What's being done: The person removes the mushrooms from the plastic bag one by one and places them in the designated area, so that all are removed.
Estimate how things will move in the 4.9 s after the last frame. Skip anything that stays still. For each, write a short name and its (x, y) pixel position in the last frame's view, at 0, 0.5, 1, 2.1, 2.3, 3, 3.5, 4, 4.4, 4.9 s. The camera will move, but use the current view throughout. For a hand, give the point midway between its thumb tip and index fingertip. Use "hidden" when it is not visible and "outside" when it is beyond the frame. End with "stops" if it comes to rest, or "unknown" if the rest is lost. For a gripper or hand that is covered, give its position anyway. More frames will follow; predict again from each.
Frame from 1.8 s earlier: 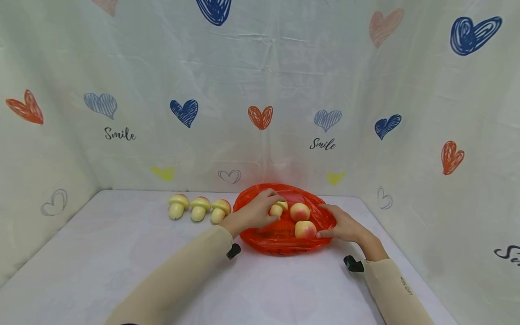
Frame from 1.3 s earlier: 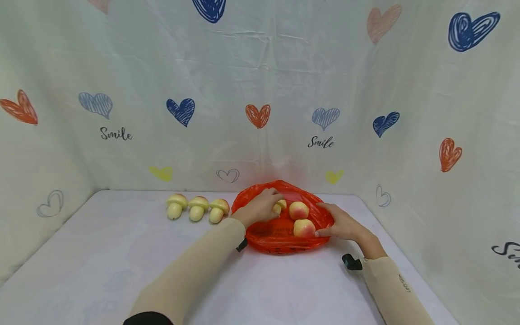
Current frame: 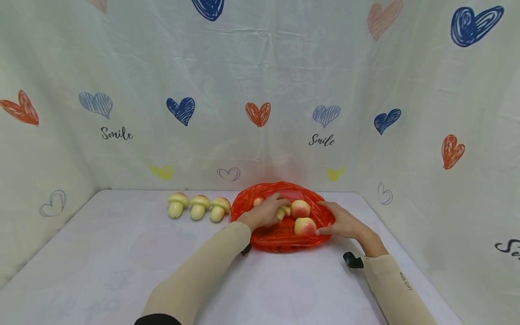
toy mushroom with pink-yellow cap: (284, 211) (283, 212) (285, 210) (262, 215) (249, 213) (207, 211) (175, 204) (155, 202) stops
left hand: (284, 214) (284, 214) (289, 212) (265, 220) (252, 219) (211, 212) (176, 206) (155, 204) stops

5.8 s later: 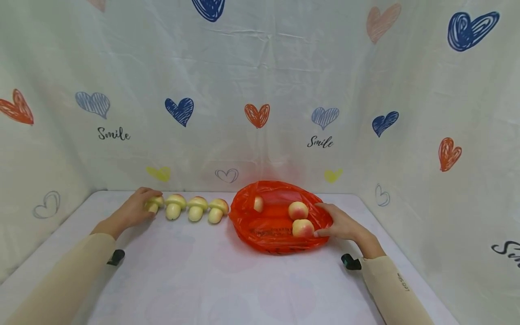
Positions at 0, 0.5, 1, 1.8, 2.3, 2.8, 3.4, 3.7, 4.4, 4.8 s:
left hand: (153, 205) (152, 205) (154, 201) (204, 205) (239, 209) (268, 216) (293, 226) (300, 229) (307, 228) (305, 230)

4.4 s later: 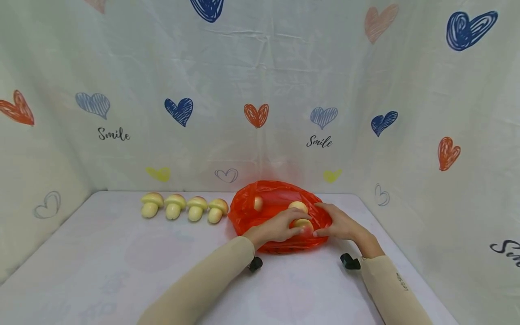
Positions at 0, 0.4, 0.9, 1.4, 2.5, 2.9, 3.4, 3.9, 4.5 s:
toy mushroom with pink-yellow cap: (303, 227) (303, 228) (302, 229) (301, 228) (301, 227) (298, 225) (298, 224) (300, 218) (280, 222)
left hand: (306, 228) (305, 230) (304, 229) (301, 227) (302, 228) (300, 226) (301, 223) (301, 219) (279, 225)

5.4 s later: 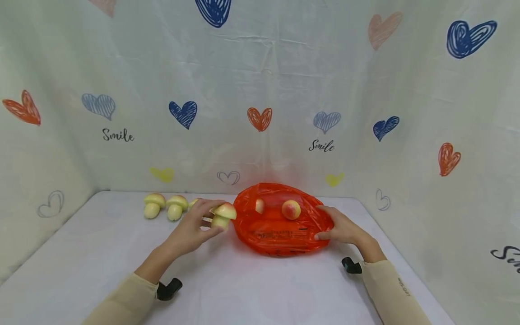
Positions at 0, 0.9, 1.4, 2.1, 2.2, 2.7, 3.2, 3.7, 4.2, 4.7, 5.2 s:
toy mushroom with pink-yellow cap: (223, 216) (201, 219) (200, 225) stops
left hand: (222, 218) (198, 219) (198, 225) (196, 228) (196, 228) (197, 228) (196, 227) (193, 224) (205, 223) (243, 230) (281, 232)

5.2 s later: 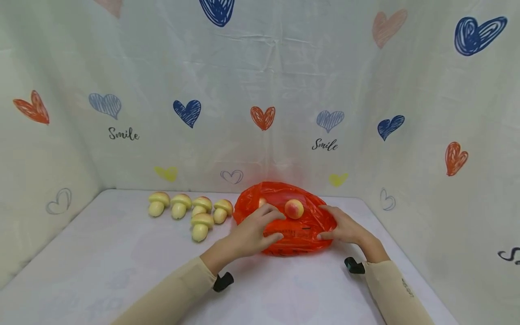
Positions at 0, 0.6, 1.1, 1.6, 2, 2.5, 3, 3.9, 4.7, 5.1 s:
toy mushroom with pink-yellow cap: (294, 209) (294, 209) (297, 210) (298, 212) (300, 216) stops
left hand: (283, 230) (298, 216) (302, 214) (301, 215) (301, 219) stops

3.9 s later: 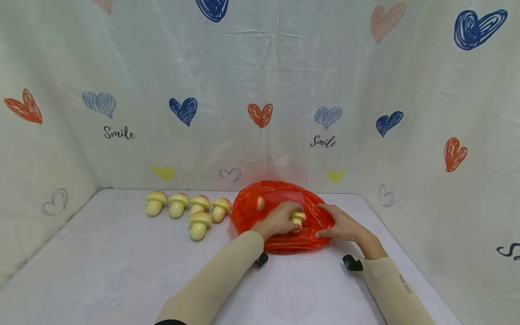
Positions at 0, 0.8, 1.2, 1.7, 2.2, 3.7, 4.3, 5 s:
toy mushroom with pink-yellow cap: (297, 219) (298, 219) (299, 218) (294, 223) (281, 224) (189, 207) (178, 215) (178, 221)
left hand: (302, 221) (301, 221) (301, 220) (298, 226) (285, 227) (187, 209) (176, 216) (176, 222)

